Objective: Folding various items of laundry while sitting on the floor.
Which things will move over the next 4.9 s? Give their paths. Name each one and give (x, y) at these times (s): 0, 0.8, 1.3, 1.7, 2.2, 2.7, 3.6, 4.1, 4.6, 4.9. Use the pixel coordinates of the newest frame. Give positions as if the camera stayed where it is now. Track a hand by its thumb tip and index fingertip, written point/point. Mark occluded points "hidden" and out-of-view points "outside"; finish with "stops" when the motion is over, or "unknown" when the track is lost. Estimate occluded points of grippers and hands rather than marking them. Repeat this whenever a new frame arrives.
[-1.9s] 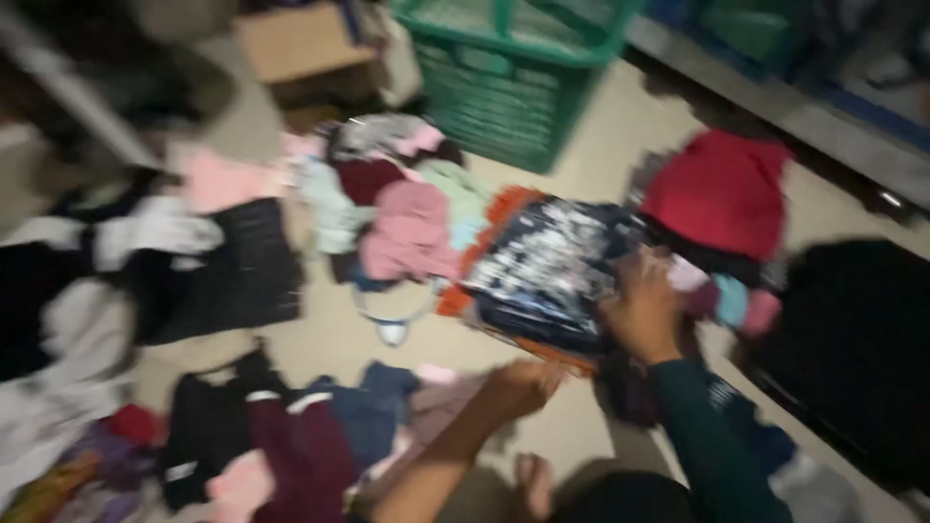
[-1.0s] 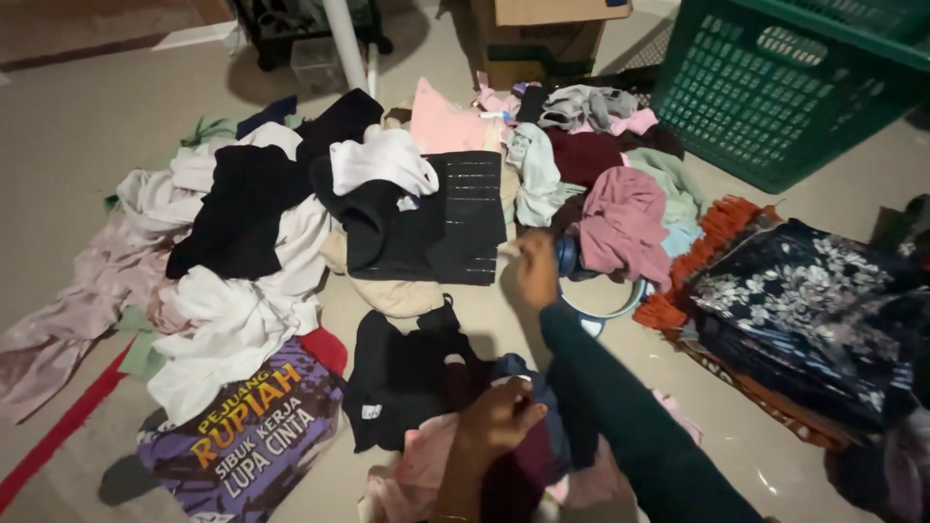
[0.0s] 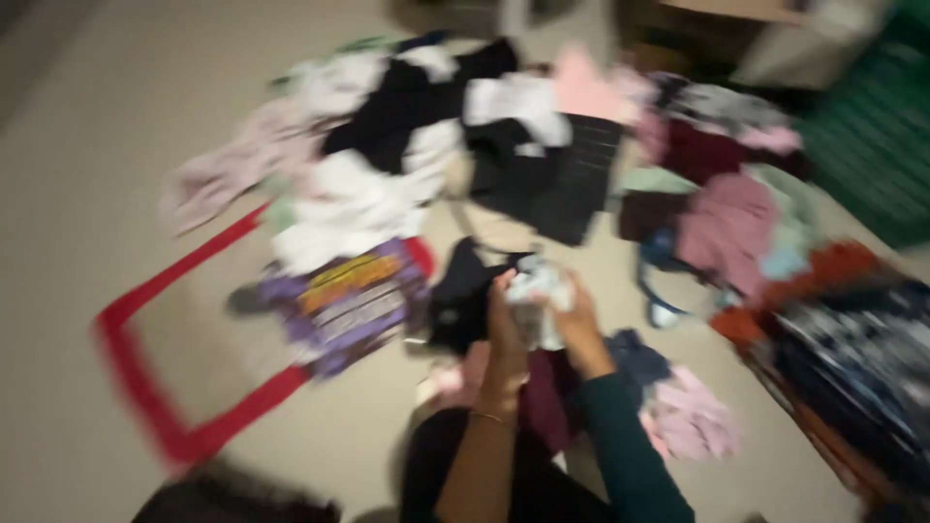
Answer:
pink and cream patterned pants: (453, 381) (453, 381) (453, 381) (453, 381) (453, 381) (531, 403) (656, 440) (648, 450) (640, 440) (651, 438)
pale mint cloth: (538, 296) outside hidden hidden hidden hidden hidden hidden hidden hidden
left hand: (507, 284)/(517, 272) (291, 398)/(291, 382) outside outside (634, 522)/(635, 507) (543, 373)/(534, 347) (581, 383)/(571, 362) (623, 416)/(627, 408) (580, 367)/(603, 373) (650, 458)/(653, 393)
right hand: (536, 296)/(550, 270) (202, 441)/(186, 424) (684, 321)/(674, 317) (797, 350)/(788, 347) (548, 406)/(532, 387) (548, 407)/(551, 356) (748, 413)/(764, 390) (691, 400)/(716, 377) (710, 391)/(707, 371) (682, 423)/(679, 386)

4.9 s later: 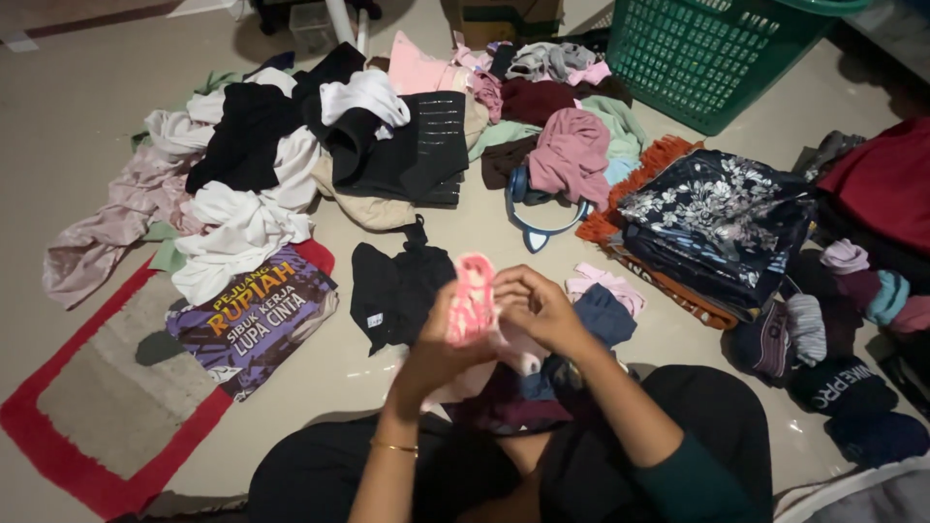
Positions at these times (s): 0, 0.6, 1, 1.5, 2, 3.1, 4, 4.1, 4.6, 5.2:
pink and cream patterned pants: (474, 320) (480, 325) (478, 351) (479, 337) (481, 334) (469, 336) (460, 344) (467, 348) (489, 338) (490, 343)
left hand: (486, 338)/(473, 287) (441, 323)/(442, 287) (487, 322)/(491, 321) (451, 321)/(477, 312) (457, 324)/(446, 302) (441, 310)/(461, 297) (412, 289)/(419, 293) (428, 290)/(432, 292) (459, 315)/(462, 311) (495, 337)/(465, 298)
right hand: (506, 304)/(498, 277) (526, 290)/(522, 272) (496, 306)/(494, 285) (520, 290)/(505, 269) (515, 303)/(503, 299) (506, 319)/(477, 303) (498, 384)/(466, 331) (500, 383)/(467, 339) (476, 337)/(473, 313) (477, 323)/(480, 329)

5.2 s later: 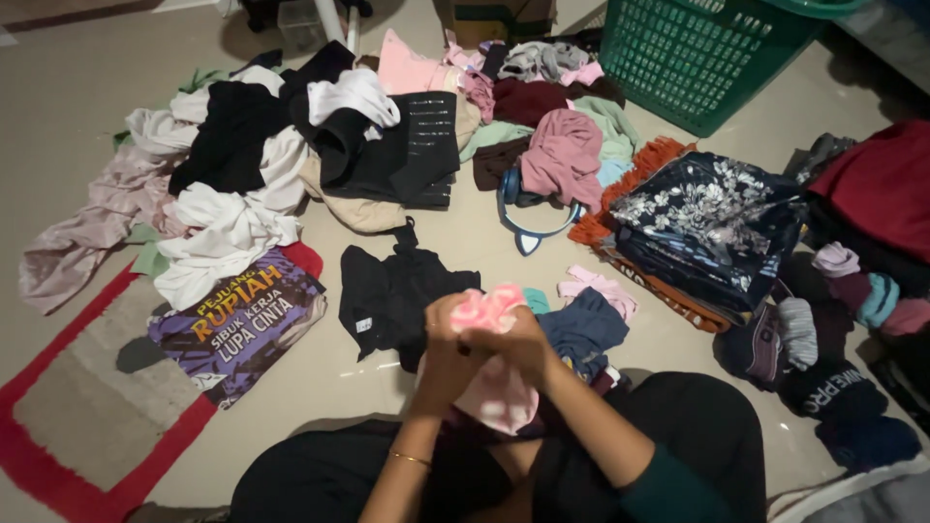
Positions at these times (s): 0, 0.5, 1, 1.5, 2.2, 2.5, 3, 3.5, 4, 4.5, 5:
pink and cream patterned pants: (487, 349) (484, 352) (487, 369) (480, 359) (495, 348) (500, 347) (486, 332) (456, 310) (466, 335) (466, 344) (472, 348)
left hand: (491, 341)/(461, 302) (453, 326)/(458, 316) (451, 328)/(453, 328) (440, 314)/(429, 296) (445, 322)/(460, 305) (456, 311)/(453, 314) (424, 306)/(416, 302) (394, 310)/(369, 293) (458, 318)/(469, 314) (429, 306)/(438, 306) (450, 323)/(449, 310)
right hand: (473, 327)/(476, 332) (489, 318)/(476, 314) (492, 343)/(469, 327) (503, 320)/(469, 322) (488, 323)/(483, 318) (510, 321)/(492, 314) (504, 332)/(506, 313) (534, 301)/(523, 285) (503, 321)/(504, 309) (500, 330)/(479, 304) (501, 327)/(479, 298)

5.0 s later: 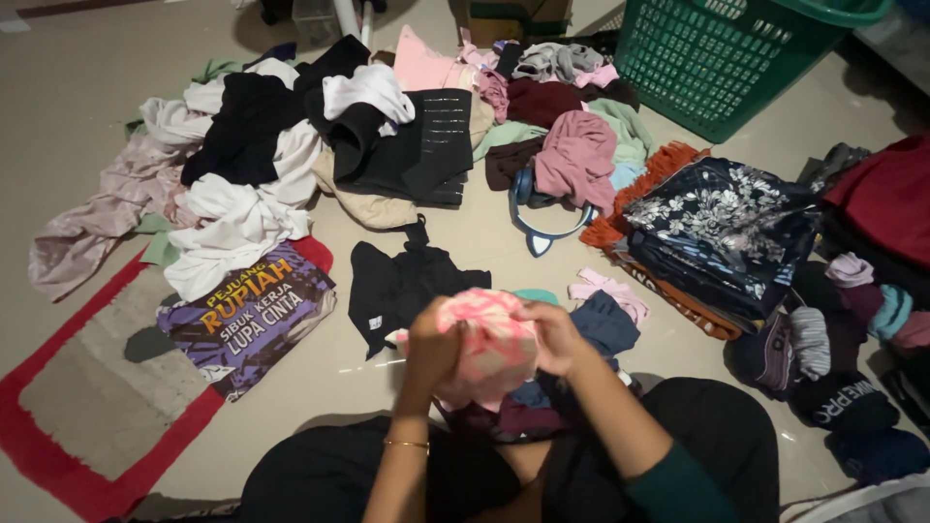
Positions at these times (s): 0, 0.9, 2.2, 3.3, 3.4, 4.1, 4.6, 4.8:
pink and cream patterned pants: (482, 346) (473, 340) (488, 341) (496, 347) (493, 348) (497, 342) (505, 342) (512, 337)
left hand: (460, 320)/(460, 307) (448, 311)/(456, 306) (464, 325)/(462, 317) (470, 315)/(470, 320) (467, 314)/(470, 320) (486, 323)/(481, 319) (490, 325)/(486, 323) (487, 329)/(484, 328)
right hand: (513, 326)/(491, 297) (491, 334)/(489, 309) (488, 328)/(488, 325) (489, 340)/(484, 331) (494, 340)/(486, 330) (502, 320)/(499, 320) (521, 303)/(499, 314) (520, 298)/(514, 300)

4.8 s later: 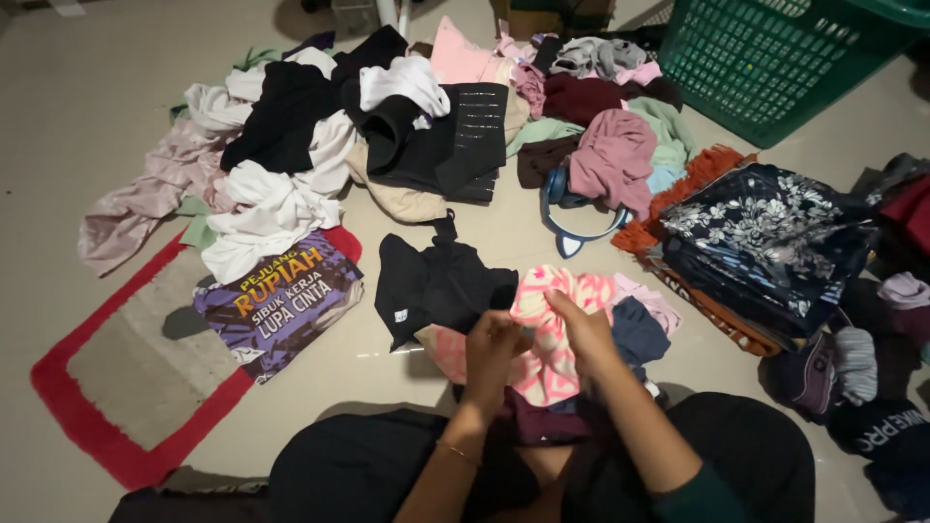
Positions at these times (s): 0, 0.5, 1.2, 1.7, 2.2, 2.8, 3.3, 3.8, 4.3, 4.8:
pink and cream patterned pants: (543, 334) (542, 334) (448, 335) (440, 332) (500, 328) (544, 242) (526, 309) (528, 285) (537, 265) (520, 241)
left hand: (518, 325)/(515, 323) (485, 308)/(492, 304) (342, 306)/(308, 303) (485, 309)/(507, 289) (466, 278)/(466, 260) (447, 201)/(478, 178) (433, 233)/(464, 221) (530, 221)/(511, 227) (536, 249)/(534, 199) (505, 329)/(526, 331)
right hand: (554, 295)/(547, 297) (547, 324)/(538, 318) (579, 295)/(582, 287) (506, 332)/(500, 310) (579, 291)/(582, 277) (608, 244)/(633, 217) (596, 224)/(605, 192) (557, 211)/(574, 187) (551, 227)/(556, 204) (563, 186)/(514, 181)

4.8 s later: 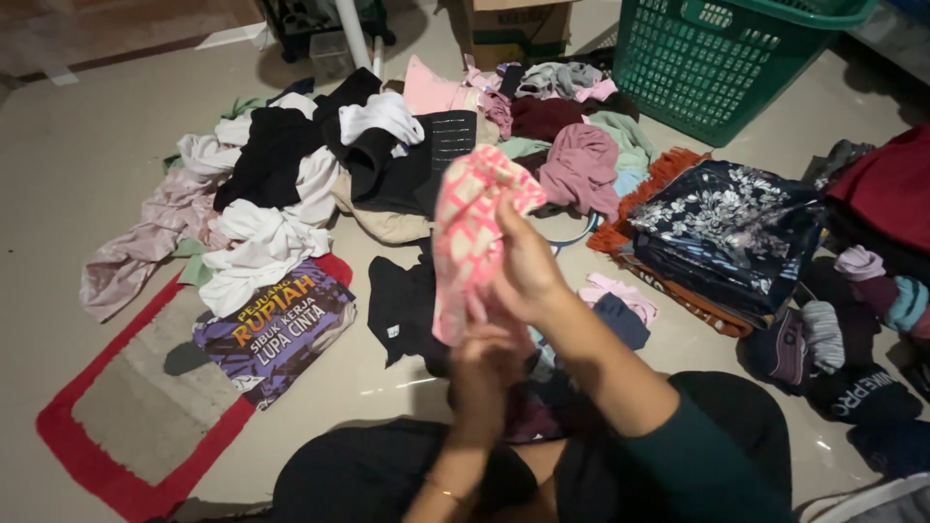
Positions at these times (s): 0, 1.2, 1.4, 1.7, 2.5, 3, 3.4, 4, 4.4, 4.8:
pink and cream patterned pants: (480, 247) (490, 312) (494, 313) (492, 320) (492, 313) (474, 315) (477, 325) (519, 316) (539, 277) (299, 360)
maroon garment with white cuffs: (530, 415) (530, 415) (530, 415) (530, 415) (530, 415) (530, 415) (530, 415) (530, 415) (529, 423) (607, 396)
black garment with white label: (407, 308) (407, 308) (407, 308) (407, 308) (407, 308) (407, 308) (407, 308) (407, 308) (428, 313) (454, 314)
navy printed garment: (613, 327) (613, 327) (613, 327) (613, 327) (613, 327) (613, 327) (613, 327) (613, 327) (554, 360) (577, 351)
left hand: (475, 330)/(495, 331) (400, 336)/(372, 346) (406, 334)/(392, 345) (392, 346)/(385, 349) (447, 327)/(430, 322) (475, 342)/(459, 327) (468, 337)/(438, 345) (476, 338)/(439, 332) (530, 379)/(496, 345) (540, 386)/(519, 354)
right hand: (509, 193)/(468, 193) (586, 293)/(569, 279) (586, 297)/(569, 283) (585, 298)/(572, 283) (566, 292)/(549, 282) (474, 351)/(483, 295) (515, 314)/(518, 305) (538, 307)/(547, 295) (555, 277)/(558, 272) (319, 345)/(314, 335)

